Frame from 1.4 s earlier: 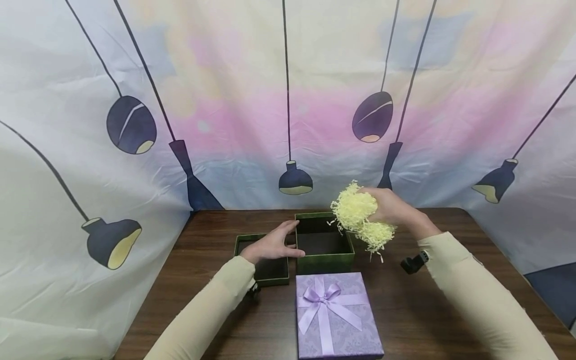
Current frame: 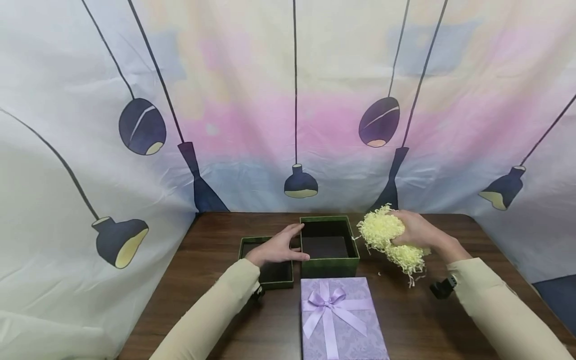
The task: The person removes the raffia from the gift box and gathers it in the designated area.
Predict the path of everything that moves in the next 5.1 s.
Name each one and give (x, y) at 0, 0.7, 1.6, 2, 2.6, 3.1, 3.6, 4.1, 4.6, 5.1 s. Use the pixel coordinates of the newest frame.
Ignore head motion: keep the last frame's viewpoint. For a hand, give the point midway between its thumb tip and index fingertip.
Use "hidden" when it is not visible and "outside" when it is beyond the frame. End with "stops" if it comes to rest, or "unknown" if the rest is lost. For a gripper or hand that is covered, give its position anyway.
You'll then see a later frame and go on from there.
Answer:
bunch of yellow raffia: (391, 241) (395, 246) (400, 254) (400, 258) (402, 261) (403, 263) (404, 263) (406, 265) stops
left hand: (300, 240) (300, 240) (300, 240) (300, 240) (299, 240) (299, 240) (299, 240) (300, 241) (297, 241) (281, 246)
right hand: (383, 227) (389, 236) (393, 244) (393, 248) (394, 252) (394, 255) (391, 257) (390, 258) (394, 257) (396, 251)

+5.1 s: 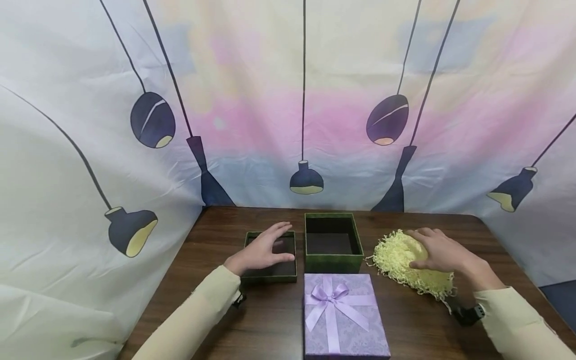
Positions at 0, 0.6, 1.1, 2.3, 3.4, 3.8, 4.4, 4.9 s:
left hand: (286, 241) (294, 259) (300, 275) (302, 288) (301, 296) stops
right hand: (400, 249) (380, 251) (367, 264) (368, 282) (365, 292) stops

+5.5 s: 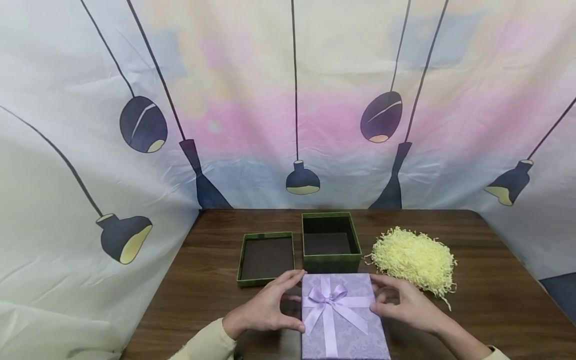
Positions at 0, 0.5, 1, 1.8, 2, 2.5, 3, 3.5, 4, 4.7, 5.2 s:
purple gift box lid with bow: (342, 315) (342, 313) (342, 310) (339, 304) (336, 301) (328, 293) (323, 284) (316, 266) (314, 253) (300, 245) (295, 248)
left hand: (299, 298) (299, 296) (298, 295) (294, 290) (291, 287) (283, 279) (277, 271) (274, 261) (268, 254) (256, 246) (251, 247)
right hand: (364, 292) (364, 290) (365, 286) (362, 280) (359, 277) (353, 268) (349, 262) (345, 251) (348, 244) (334, 247) (327, 253)

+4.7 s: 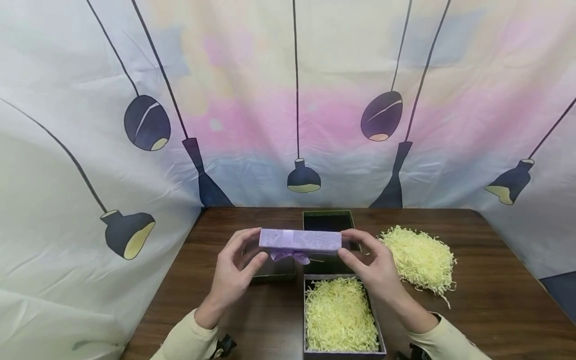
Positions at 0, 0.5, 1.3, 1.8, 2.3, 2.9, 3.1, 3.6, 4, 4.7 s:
purple gift box lid with bow: (301, 242) (295, 244) (288, 247) (286, 251) (284, 255) (271, 263) (268, 267) (260, 275) (260, 278) (260, 286)
left hand: (257, 242) (253, 243) (240, 254) (235, 256) (235, 268) (223, 277) (219, 282) (215, 290) (216, 293) (219, 302)
right hand: (334, 244) (327, 250) (316, 267) (317, 269) (316, 273) (304, 277) (299, 281) (289, 290) (286, 295) (283, 303)

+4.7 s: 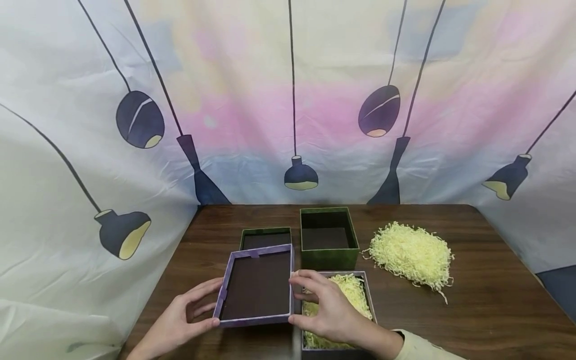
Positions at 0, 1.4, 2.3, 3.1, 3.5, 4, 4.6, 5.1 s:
purple gift box lid with bow: (256, 285) (255, 299) (252, 304) (253, 311) (254, 309) (261, 321) stops
left hand: (215, 301) (213, 315) (209, 320) (210, 324) (209, 325) (211, 324) (221, 309) (235, 301)
right hand: (280, 302) (278, 315) (275, 320) (275, 326) (274, 324) (272, 327) (281, 316) (295, 304)

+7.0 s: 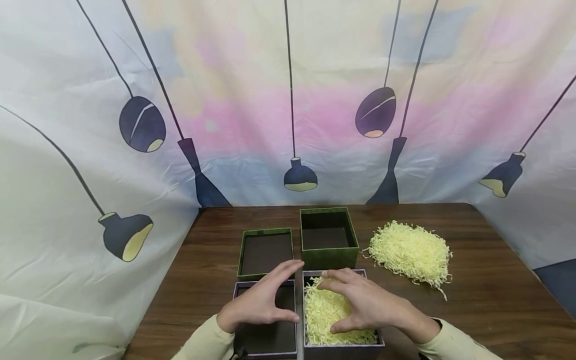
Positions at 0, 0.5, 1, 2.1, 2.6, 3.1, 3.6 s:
left hand: (296, 291) (303, 294) stops
right hand: (316, 311) (314, 322) (315, 324) (314, 328) (315, 332) (319, 331) (319, 329)

